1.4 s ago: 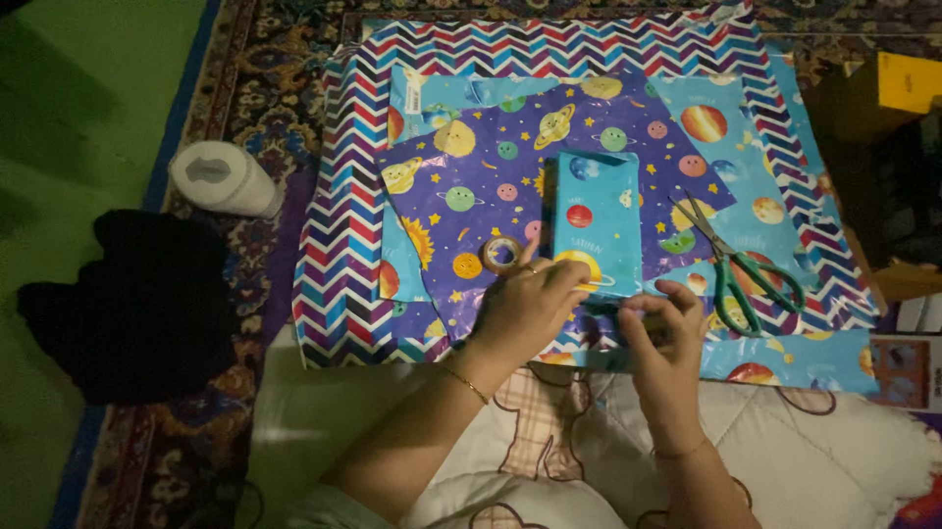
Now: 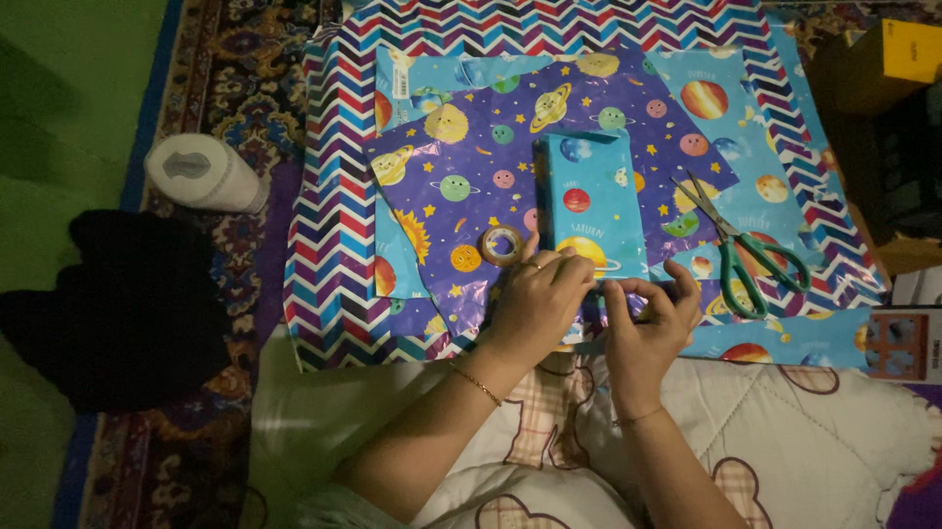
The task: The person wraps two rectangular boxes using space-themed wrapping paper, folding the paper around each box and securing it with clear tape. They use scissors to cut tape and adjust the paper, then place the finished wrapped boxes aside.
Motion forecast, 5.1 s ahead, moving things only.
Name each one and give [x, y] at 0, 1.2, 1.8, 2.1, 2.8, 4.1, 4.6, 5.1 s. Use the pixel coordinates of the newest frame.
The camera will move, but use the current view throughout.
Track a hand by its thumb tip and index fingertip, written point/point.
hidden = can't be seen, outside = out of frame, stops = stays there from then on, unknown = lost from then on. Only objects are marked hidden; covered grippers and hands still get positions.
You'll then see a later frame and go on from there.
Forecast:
box wrapped in blue planet paper: [593, 209] [591, 208] [593, 207] [592, 208] [591, 207] [666, 257] [672, 246] [606, 224]
left hand: [593, 281]/[586, 274] [584, 291]/[605, 282] [581, 292]/[604, 279] [584, 296]/[600, 283] [593, 291]/[593, 280] [590, 261]/[600, 230] [640, 305]/[718, 238] [562, 231]/[617, 224]
right hand: [607, 287]/[620, 286] [606, 291]/[627, 292] [620, 288]/[644, 275] [626, 286]/[641, 279] [621, 297]/[613, 275] [698, 307]/[698, 259] [661, 301]/[686, 256] [692, 298]/[720, 238]

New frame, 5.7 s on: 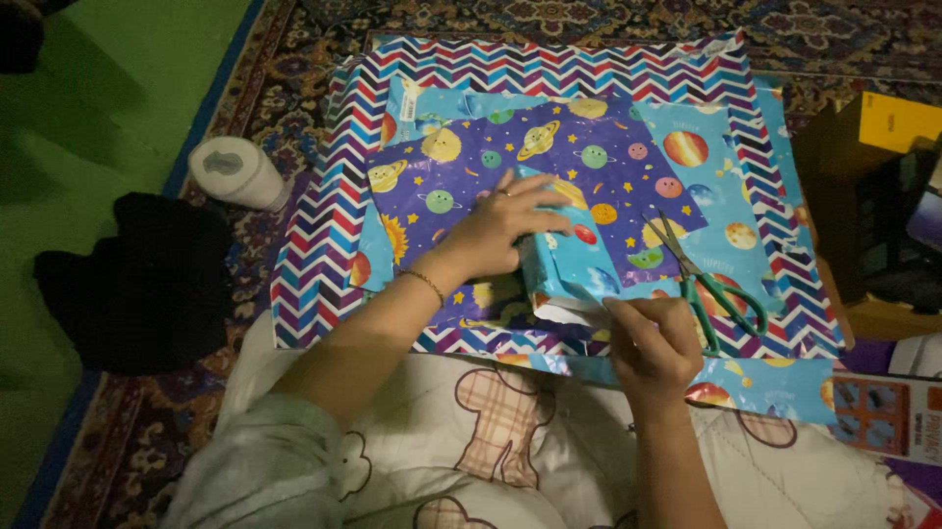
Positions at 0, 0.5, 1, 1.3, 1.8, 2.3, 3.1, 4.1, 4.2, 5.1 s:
left hand: [531, 241]/[565, 230] [545, 281]/[550, 262] [555, 265]/[570, 257] [584, 269]/[560, 245] [570, 258]/[556, 237] [573, 253]/[539, 197] [553, 305]/[588, 260] [551, 300]/[585, 256] [557, 291]/[590, 250] [589, 304]/[582, 261]
right hand: [622, 311]/[613, 300] [621, 319]/[609, 309] [575, 331]/[617, 271] [586, 326]/[653, 273] [612, 318]/[613, 291] [614, 316]/[603, 290] [585, 309]/[592, 275] [606, 304]/[614, 277] [605, 303]/[617, 281] [599, 310]/[607, 313]

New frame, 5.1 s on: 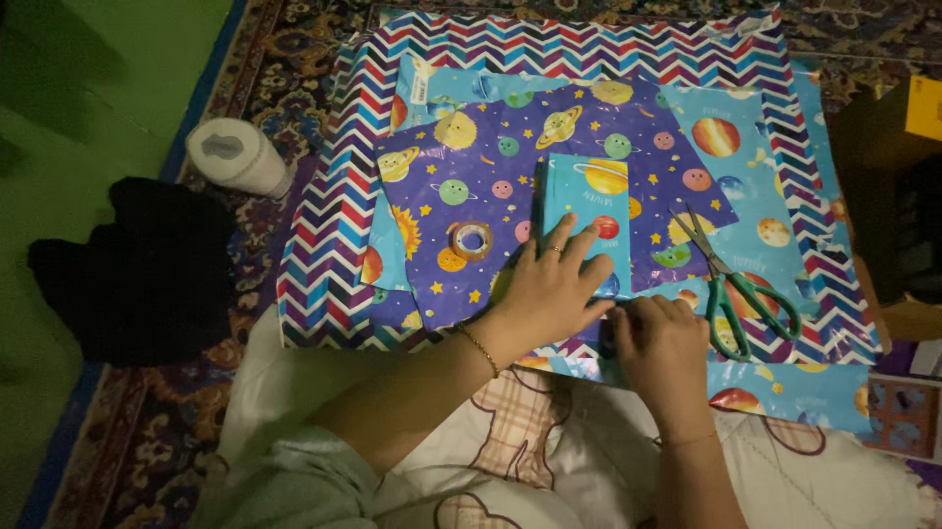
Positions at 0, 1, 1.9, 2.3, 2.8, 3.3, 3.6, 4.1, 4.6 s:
left hand: [608, 306]/[601, 260] [599, 313]/[601, 255] [602, 300]/[602, 259] [600, 305]/[600, 261] [601, 299]/[601, 262] [602, 304]/[601, 263] [603, 303]/[602, 262] [596, 308]/[600, 262] [559, 292]/[522, 288]
right hand: [618, 312]/[627, 316] [625, 325]/[616, 313] [621, 312]/[624, 289] [620, 307]/[635, 315] [620, 301]/[632, 317] [625, 314]/[626, 314] [617, 310]/[628, 317] [621, 306]/[620, 271] [616, 302]/[619, 272]

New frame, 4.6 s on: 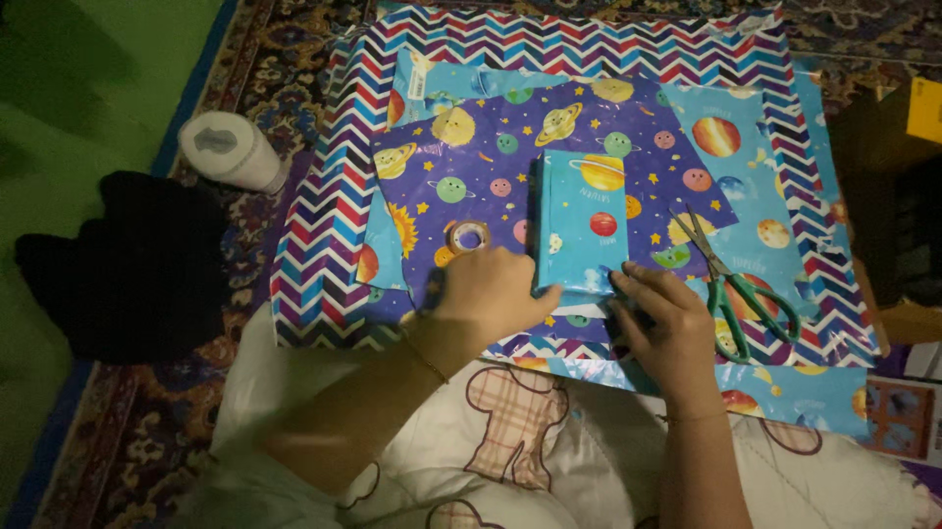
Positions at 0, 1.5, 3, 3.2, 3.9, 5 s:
left hand: [556, 293]/[519, 289] [552, 300]/[527, 302] [546, 294]/[525, 270] [547, 290]/[567, 249] [543, 287]/[578, 264] [559, 312]/[580, 265]
right hand: [614, 304]/[617, 274] [613, 301]/[618, 270] [611, 301]/[616, 271] [611, 301]/[616, 270] [605, 304]/[624, 299] [618, 307]/[615, 297]

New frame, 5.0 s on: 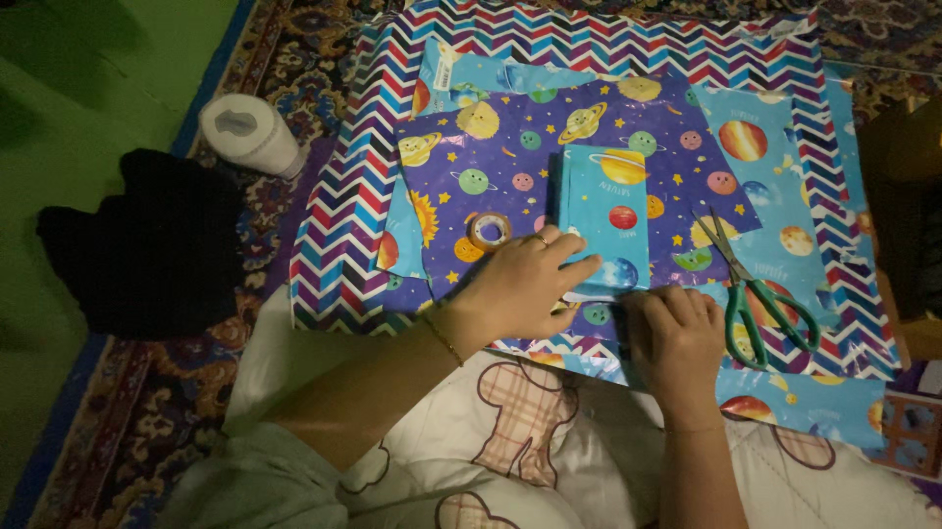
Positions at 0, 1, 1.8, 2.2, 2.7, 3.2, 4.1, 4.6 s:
roll of clear tape: [490, 231] [490, 231] [490, 231] [490, 231] [490, 231] [490, 231] [551, 228] [637, 298]
left hand: [573, 311]/[596, 264] [598, 308]/[587, 273] [579, 279]/[587, 267] [579, 280]/[588, 268] [576, 303]/[589, 268] [574, 283]/[596, 263] [543, 247]/[550, 239] [598, 309]/[643, 304]
right hand: [632, 308]/[630, 299] [636, 308]/[636, 295] [639, 308]/[647, 297] [637, 293]/[646, 272] stops

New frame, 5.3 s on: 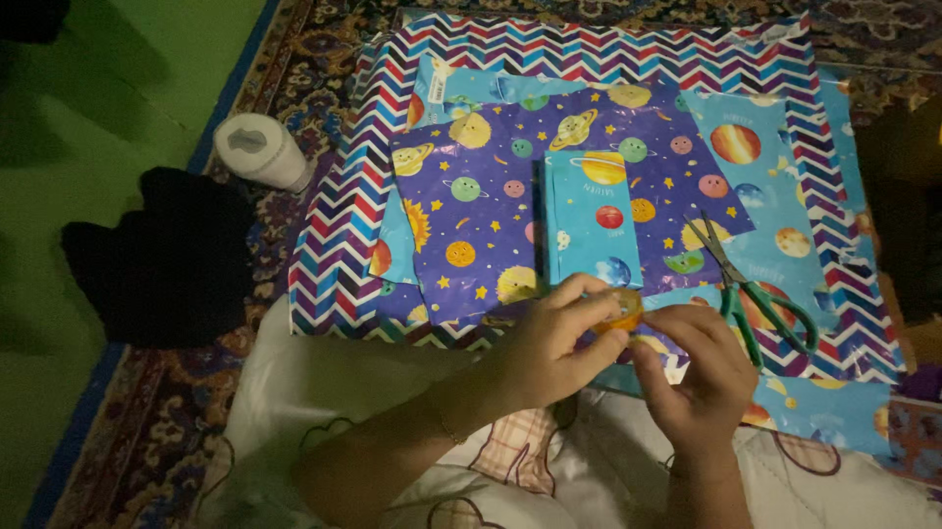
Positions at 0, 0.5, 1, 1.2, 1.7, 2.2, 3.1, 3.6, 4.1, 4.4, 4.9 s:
roll of clear tape: [617, 312] [602, 309] [609, 318] [610, 337] [582, 357] [569, 351] [546, 340] [542, 326] [547, 332] stops
green-handled scissors: [745, 287] [745, 287] [745, 287] [745, 287] [745, 287] [745, 287] [762, 293] [634, 369] [630, 366] [635, 367] [636, 373]
left hand: [621, 339]/[634, 309] [622, 337]/[617, 314] [618, 347]/[620, 322] [601, 353]/[608, 346] [588, 368]/[613, 320] [614, 346]/[607, 352] [577, 288]/[585, 306] [567, 282]/[574, 268] [585, 298]/[558, 250] [588, 292]/[557, 248] [590, 292]/[563, 248]
right hand: [635, 339]/[652, 317] [635, 324]/[642, 314] [642, 329]/[652, 327] [662, 330]/[661, 333] [653, 347]/[646, 356] [630, 346]/[630, 350] [784, 334]/[813, 291] [637, 407]/[638, 342] [631, 398]/[639, 344] [633, 395]/[642, 351] [624, 398]/[638, 346]

